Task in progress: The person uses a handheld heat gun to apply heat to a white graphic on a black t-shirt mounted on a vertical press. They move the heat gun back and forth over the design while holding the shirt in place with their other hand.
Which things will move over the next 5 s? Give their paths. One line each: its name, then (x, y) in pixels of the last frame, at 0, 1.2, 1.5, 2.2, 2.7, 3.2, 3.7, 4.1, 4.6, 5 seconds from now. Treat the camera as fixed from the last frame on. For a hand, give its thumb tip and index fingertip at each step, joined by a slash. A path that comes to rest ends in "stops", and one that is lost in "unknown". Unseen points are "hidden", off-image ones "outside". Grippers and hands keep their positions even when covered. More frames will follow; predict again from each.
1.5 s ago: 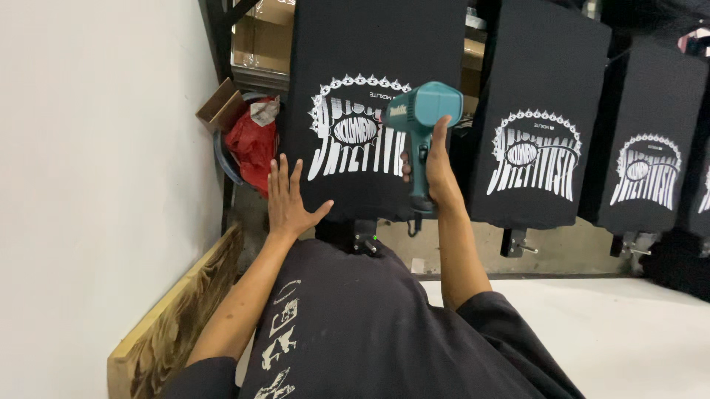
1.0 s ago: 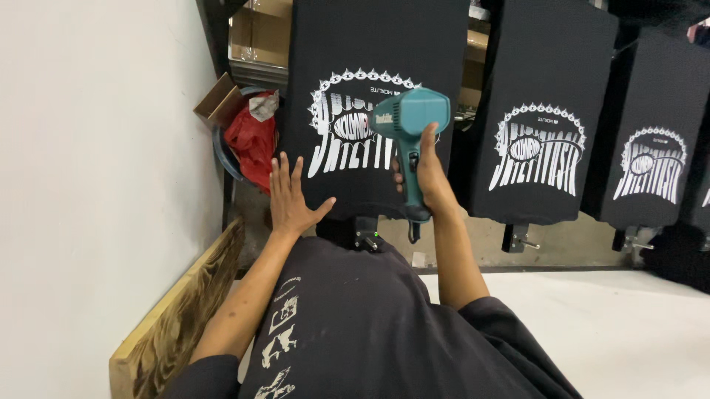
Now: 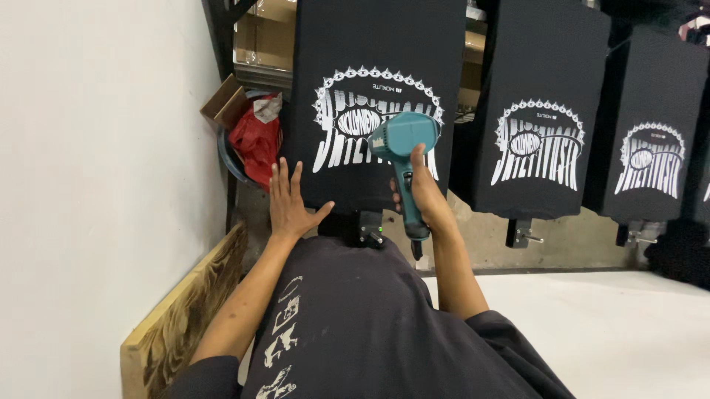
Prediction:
teal heat gun: (404, 151) (408, 115) (404, 106) (397, 123) (400, 136) (395, 121) (391, 135) (386, 119) (384, 133) (378, 125)
left hand: (335, 212)/(300, 167) (334, 203)/(299, 158) (332, 204)/(297, 158) (331, 208)/(296, 163) (331, 210)/(298, 164) (328, 210)/(294, 165) (328, 209)/(293, 165) (324, 208)/(288, 166) stops
right hand: (427, 145)/(390, 183) (440, 113)/(391, 146) (432, 105)/(386, 136) (426, 122)/(382, 156) (428, 136)/(382, 167) (423, 120)/(378, 152) (419, 134)/(378, 171) (416, 121)/(372, 151) (411, 131)/(372, 165) (404, 123)/(364, 157)

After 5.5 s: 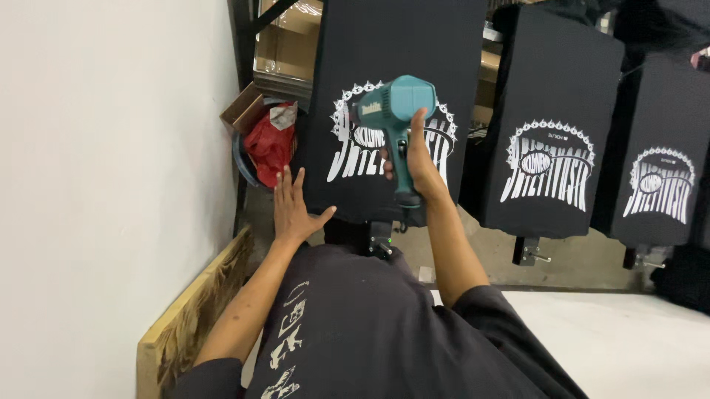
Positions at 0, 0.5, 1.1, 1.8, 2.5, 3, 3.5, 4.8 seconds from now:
teal heat gun: (397, 119) (390, 121) (378, 169) (371, 172) (376, 163) (370, 123) (377, 102) (389, 172)
left hand: (336, 217)/(302, 174) (335, 219)/(301, 175) (337, 218)/(295, 178) (337, 220)/(294, 182) (336, 211)/(291, 174) (359, 232)/(332, 185) (360, 234)/(340, 187) (358, 229)/(329, 182)
right hand: (426, 117)/(380, 143) (414, 119)/(370, 148) (400, 163)/(369, 198) (387, 167)/(364, 212) (396, 157)/(369, 195) (393, 118)/(360, 150) (394, 96)/(364, 125) (407, 170)/(382, 199)

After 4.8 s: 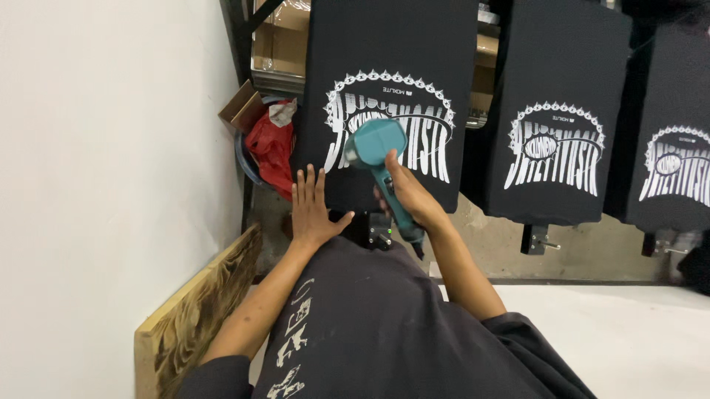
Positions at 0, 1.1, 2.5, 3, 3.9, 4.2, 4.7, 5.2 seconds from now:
teal heat gun: (378, 161) (391, 161) (426, 155) (437, 100) (386, 116) (367, 96) (454, 75) (503, 126)
left hand: (355, 223)/(324, 176) (357, 222)/(330, 174) (354, 216)/(327, 172) (355, 215)/(327, 172) (349, 207)/(313, 164) (346, 206)/(308, 163) (353, 209)/(322, 162) (361, 206)/(336, 159)
right hand: (393, 158)/(375, 189) (410, 157)/(384, 191) (442, 148)/(413, 188) (457, 97)/(409, 131) (404, 116)/(372, 151) (383, 93)/(356, 125) (486, 76)/(431, 106) (537, 131)/(475, 144)

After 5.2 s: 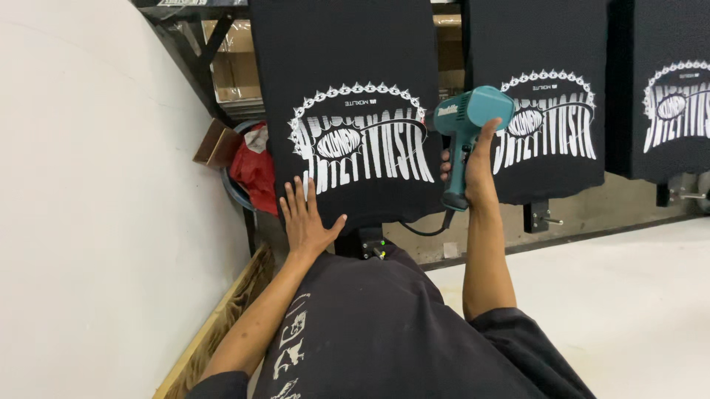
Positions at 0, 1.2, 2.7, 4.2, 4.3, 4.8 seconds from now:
teal heat gun: (467, 126) (411, 91) (334, 101) (415, 103) (408, 102) (400, 103)
left hand: (346, 225)/(310, 185) (345, 237)/(318, 192) (346, 236)/(317, 192) (358, 243)/(338, 197) stops
right hand: (502, 128)/(444, 147) (445, 82)/(399, 119) (358, 90)/(330, 125) (442, 99)/(400, 138) (435, 95)/(394, 135) (427, 98)/(384, 135)

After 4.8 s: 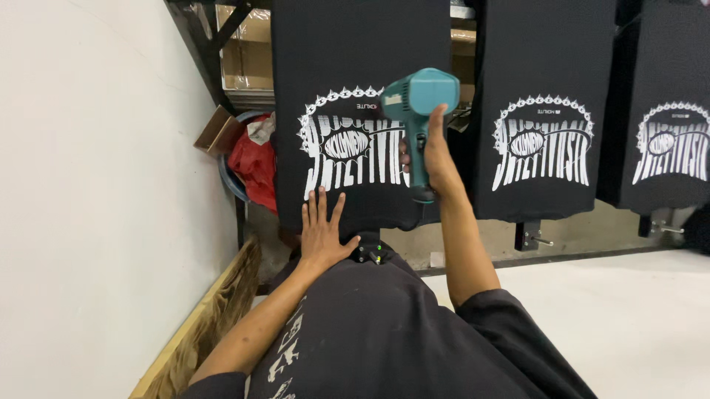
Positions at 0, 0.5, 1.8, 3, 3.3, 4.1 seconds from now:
teal heat gun: (418, 112) (414, 115) (377, 163) (385, 148) (394, 158) (392, 210)
left hand: (358, 247)/(344, 200) (357, 246)/(341, 200) (349, 244)/(325, 202) (348, 245)/(327, 202) (348, 246)/(327, 202) (331, 264)/(292, 228)
right hand: (447, 110)/(397, 142) (446, 110)/(396, 140) (397, 157)/(368, 193) (409, 141)/(375, 178) (419, 152)/(385, 188) (413, 214)/(384, 237)

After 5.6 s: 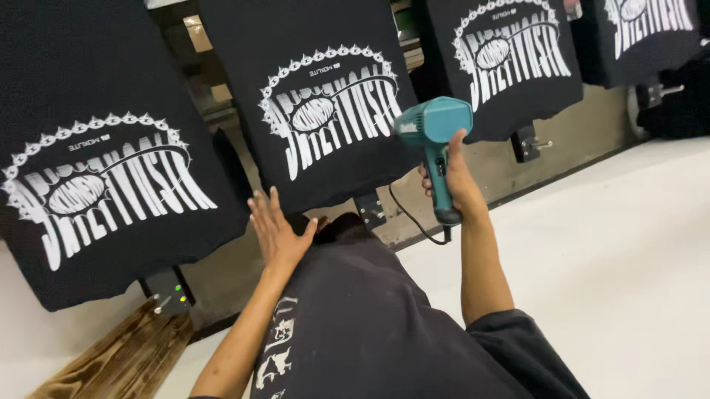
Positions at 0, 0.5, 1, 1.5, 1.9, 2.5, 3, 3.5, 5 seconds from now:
teal heat gun: (436, 139) (427, 53) (414, 36) (433, 55) (434, 69) (432, 70) (434, 81) (422, 71) (452, 129)
left hand: (316, 229)/(271, 194) (333, 207)/(283, 183) (342, 205)/(281, 187) (341, 204)/(285, 183) stops
right hand: (464, 136)/(420, 168) (458, 41)/(415, 87) (440, 28)/(404, 75) (460, 40)/(422, 88) (464, 53)/(426, 102) (458, 59)/(422, 104) (458, 71)/(424, 117) (449, 56)/(411, 103) (477, 118)/(438, 158)

